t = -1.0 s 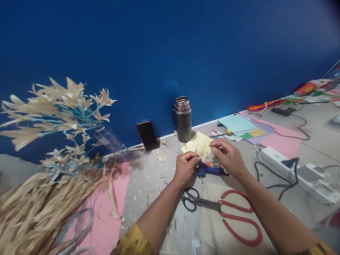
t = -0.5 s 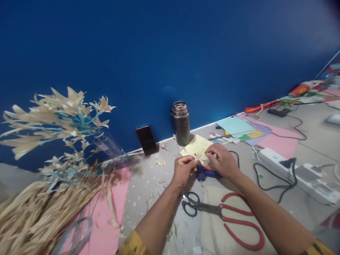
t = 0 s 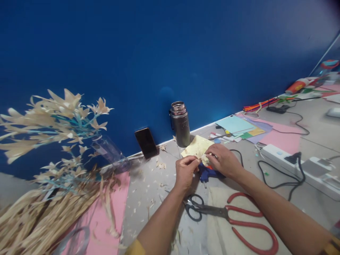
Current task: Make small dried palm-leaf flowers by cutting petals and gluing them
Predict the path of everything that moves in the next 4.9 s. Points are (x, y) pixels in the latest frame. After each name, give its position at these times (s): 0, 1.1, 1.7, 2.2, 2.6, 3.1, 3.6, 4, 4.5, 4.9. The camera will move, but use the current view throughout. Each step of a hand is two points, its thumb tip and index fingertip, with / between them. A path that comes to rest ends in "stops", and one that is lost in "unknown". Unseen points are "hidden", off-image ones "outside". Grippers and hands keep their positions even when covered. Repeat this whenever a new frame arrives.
small palm-leaf flower on a thin stem: (203, 160) (205, 162) (206, 161) (196, 156) (189, 152) (175, 165) (184, 191) (173, 184) (166, 184) (138, 182)
left hand: (201, 159)/(200, 167) (205, 165)/(203, 164) (203, 163)/(201, 167) (198, 160)/(196, 162) (195, 156)/(191, 158) (184, 173)/(179, 172) (181, 192)/(183, 192) (175, 189)/(172, 190) (174, 195)/(169, 194) (151, 192)/(145, 193)
right hand: (208, 154)/(207, 158) (204, 156)/(208, 162) (206, 152)/(207, 160) (203, 159)/(206, 163) (204, 157)/(208, 162) (209, 154)/(206, 154) (207, 166)/(212, 176) (206, 223)/(213, 219) (195, 199)/(202, 206) (194, 187)/(199, 193)

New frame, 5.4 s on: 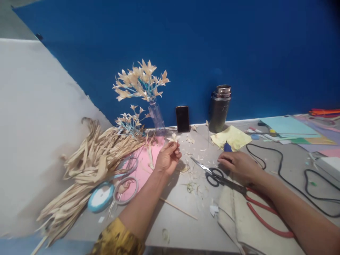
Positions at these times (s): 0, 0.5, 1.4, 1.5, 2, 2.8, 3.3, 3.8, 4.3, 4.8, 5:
small palm-leaf flower on a thin stem: (174, 139) (176, 142) (174, 144) (174, 144) (177, 146) (177, 146) (178, 146) (179, 147) (181, 147) stops
left hand: (178, 143)/(174, 144) (181, 145)/(177, 145) (177, 149)/(176, 147) (177, 148)/(177, 147) (179, 151)/(179, 149) (179, 151)/(181, 149) (182, 152)/(182, 150) (184, 154)/(182, 151) stops
right hand: (219, 159)/(220, 165) (215, 170)/(218, 176) (196, 163)/(195, 166) (194, 159)/(196, 163) (191, 164)/(193, 168) (191, 166)/(193, 170) (189, 167)/(192, 170) (190, 169)/(193, 172) (190, 169)/(194, 171) (187, 168)/(192, 173) (187, 169)/(192, 174)

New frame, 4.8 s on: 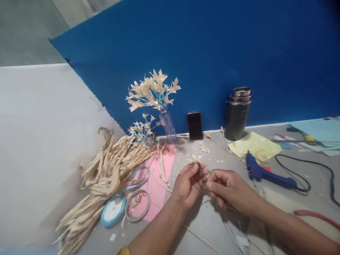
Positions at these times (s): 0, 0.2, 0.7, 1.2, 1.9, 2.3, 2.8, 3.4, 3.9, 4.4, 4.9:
small palm-leaf flower on a thin stem: (197, 159) (198, 159) (199, 161) (200, 161) (199, 162) (198, 163) (200, 156) (202, 168) (198, 168) (208, 153) (258, 135)
left hand: (200, 165)/(198, 165) (201, 166)/(199, 166) (201, 167)/(200, 167) (203, 168)/(202, 168) (205, 169)/(204, 170) (204, 169)/(204, 170) (205, 167)/(209, 169) (207, 171)/(205, 177) (205, 173)/(199, 177) (199, 167)/(199, 170) (212, 179)/(213, 189)
right hand: (206, 185)/(212, 191) (206, 186)/(212, 193) (206, 185)/(213, 193) (205, 184)/(213, 193) (204, 181)/(214, 193) (204, 180)/(214, 192) (207, 173)/(215, 182) (208, 178)/(210, 183) (208, 182)/(210, 190) (213, 170)/(213, 176) (229, 151)/(229, 156)

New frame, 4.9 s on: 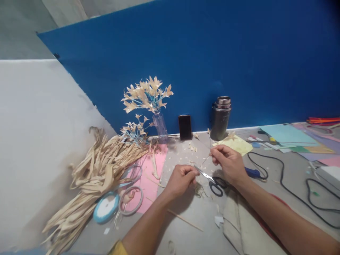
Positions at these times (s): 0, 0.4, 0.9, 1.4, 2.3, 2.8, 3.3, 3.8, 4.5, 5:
small palm-leaf flower on a thin stem: (231, 137) (220, 134) (207, 126) (206, 128) (209, 133) stops
thin strip of dried palm leaf: hidden hidden hidden hidden hidden (197, 190) (200, 183) (198, 174) (178, 155) (155, 147)
left hand: (198, 173)/(199, 181) (199, 175)/(201, 166) (187, 171)/(194, 173) (193, 174)/(201, 177) (212, 201)/(216, 202) (177, 175)/(181, 179) (203, 179)/(204, 181) (200, 170)/(196, 169) (182, 157)/(178, 155) (156, 147)/(152, 147)
right hand: (211, 149)/(212, 153) (217, 148)/(215, 149) (212, 153)/(211, 155) (213, 155)/(212, 156) (225, 157)/(223, 162) (218, 158)/(221, 165) (217, 161)/(218, 166) (198, 176)/(198, 178) (209, 182)/(214, 187) (210, 186)/(219, 193)

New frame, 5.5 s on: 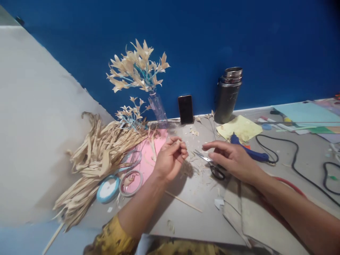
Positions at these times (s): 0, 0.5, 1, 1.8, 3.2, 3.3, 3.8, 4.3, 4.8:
small black-handled scissors: (211, 164) (211, 164) (211, 164) (211, 164) (211, 164) (211, 164) (214, 164) (211, 155) (215, 147)
thin strip of dried palm leaf: (179, 142) (153, 134) (181, 144) (214, 156) (191, 152) (191, 151) (185, 146) (180, 140) (174, 137)
left hand: (184, 142)/(180, 141) (151, 133)/(147, 133) (150, 167)/(158, 148) (215, 153)/(212, 157) (190, 153)/(185, 154) (190, 151)/(184, 153) (186, 145)/(179, 148) (180, 140)/(176, 143) (174, 138)/(174, 141)
right hand: (208, 155)/(203, 153) (225, 136)/(226, 143) (231, 128)/(230, 132) (215, 158)/(217, 163) (219, 149)/(221, 154) (220, 149)/(222, 153) (222, 165)/(225, 166) (220, 157)/(221, 160) (214, 161)/(206, 157)

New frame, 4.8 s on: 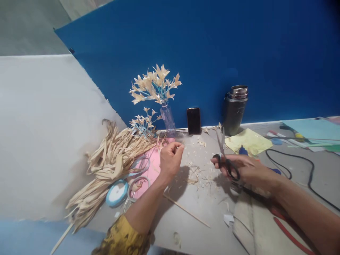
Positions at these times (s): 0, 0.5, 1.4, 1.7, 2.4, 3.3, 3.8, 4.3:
small black-handled scissors: (223, 157) (213, 170) (217, 167) (216, 172) (217, 179) (220, 181) stops
thin strip of dried palm leaf: (184, 145) (191, 149) (192, 166) (187, 154) (199, 160) (194, 158) (213, 164) (214, 169)
left hand: (183, 146)/(184, 150) (190, 150)/(190, 154) (188, 170)/(190, 171) (186, 154)/(186, 155) (203, 159)/(197, 161) (192, 152)/(193, 154) (212, 166)/(211, 168) (219, 171)/(208, 169)
right hand: (223, 171)/(215, 167) (211, 179)/(219, 186) (218, 174)/(228, 174) (220, 176)/(226, 177) (229, 185)/(226, 186) (220, 162)/(223, 168) (218, 165)/(219, 169) (215, 172)/(214, 176)

